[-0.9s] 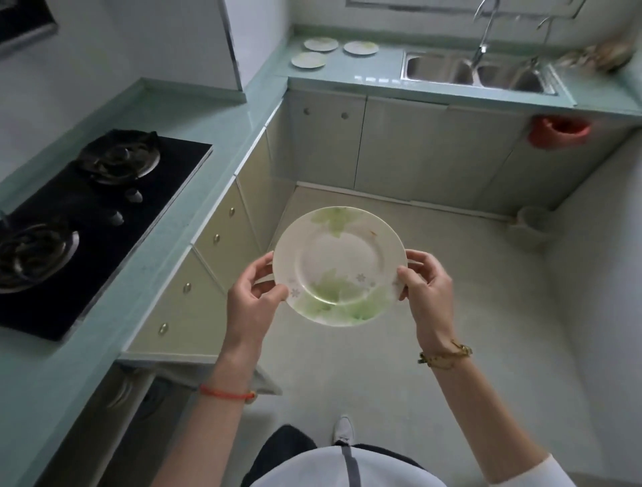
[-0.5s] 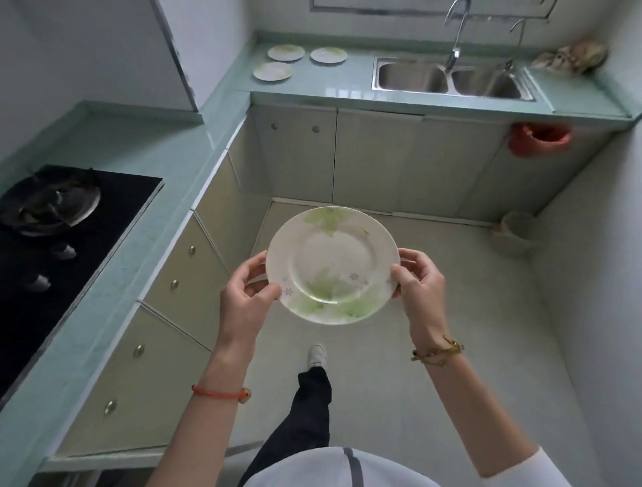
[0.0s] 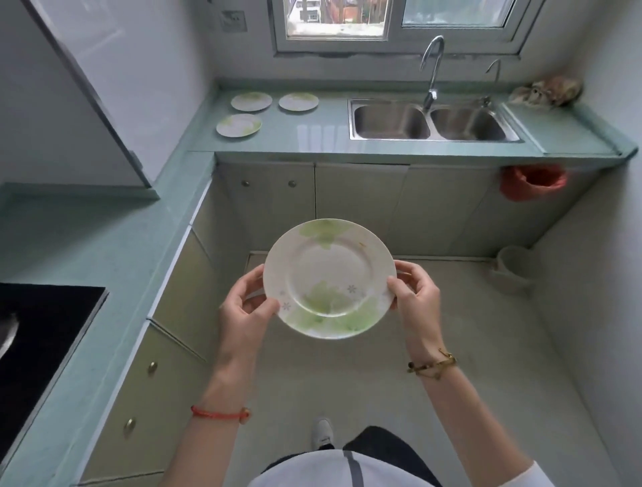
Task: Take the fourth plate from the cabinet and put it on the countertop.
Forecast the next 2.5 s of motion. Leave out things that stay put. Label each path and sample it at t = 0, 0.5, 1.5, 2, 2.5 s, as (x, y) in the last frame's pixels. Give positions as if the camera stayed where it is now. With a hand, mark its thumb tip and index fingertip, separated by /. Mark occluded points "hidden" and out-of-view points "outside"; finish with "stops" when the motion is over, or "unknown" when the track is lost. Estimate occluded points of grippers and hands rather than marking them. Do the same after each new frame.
white plate with green floral pattern: (330, 278) (319, 171) (288, 104) (288, 118) (291, 124)
left hand: (276, 305)/(270, 267) (283, 188)/(276, 166) (270, 112)/(263, 101) (270, 124)/(266, 116) (274, 128)/(268, 122)
right hand: (391, 280)/(387, 266) (361, 171)/(358, 163) (314, 103)/(314, 102) (310, 120)/(311, 119) (312, 125)/(313, 124)

